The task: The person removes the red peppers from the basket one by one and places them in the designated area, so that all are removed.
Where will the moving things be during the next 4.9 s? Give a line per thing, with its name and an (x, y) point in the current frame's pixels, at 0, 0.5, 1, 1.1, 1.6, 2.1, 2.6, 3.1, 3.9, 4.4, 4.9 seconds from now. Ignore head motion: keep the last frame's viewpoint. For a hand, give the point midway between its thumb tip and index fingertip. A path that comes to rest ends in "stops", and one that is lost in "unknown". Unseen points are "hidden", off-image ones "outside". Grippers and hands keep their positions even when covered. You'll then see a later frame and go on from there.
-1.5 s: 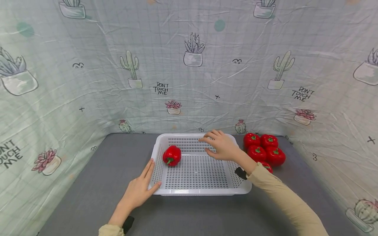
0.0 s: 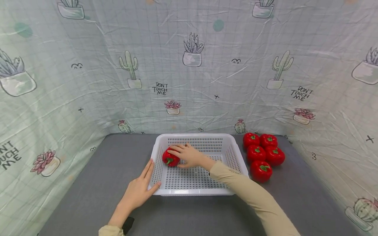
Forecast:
red bell pepper: (171, 157) (172, 158) (176, 159) (176, 159) (177, 160) (181, 161) (183, 161) (186, 161) (201, 160) (215, 157) (230, 155)
right hand: (171, 160) (170, 161) (172, 162) (173, 162) (173, 163) (177, 165) (179, 164) (182, 164) (196, 163) (210, 159) (226, 156)

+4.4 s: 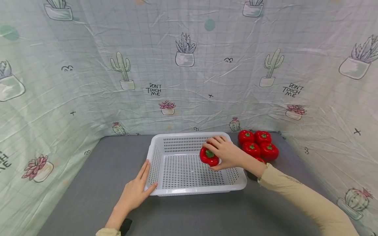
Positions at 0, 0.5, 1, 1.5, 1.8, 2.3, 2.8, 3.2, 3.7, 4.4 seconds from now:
red bell pepper: (210, 155) (224, 153) (242, 153) (259, 155) (269, 154) (279, 158) (279, 162) (277, 164) stops
right hand: (205, 158) (221, 154) (239, 154) (257, 155) (267, 154) (276, 157) (277, 163) (275, 166) stops

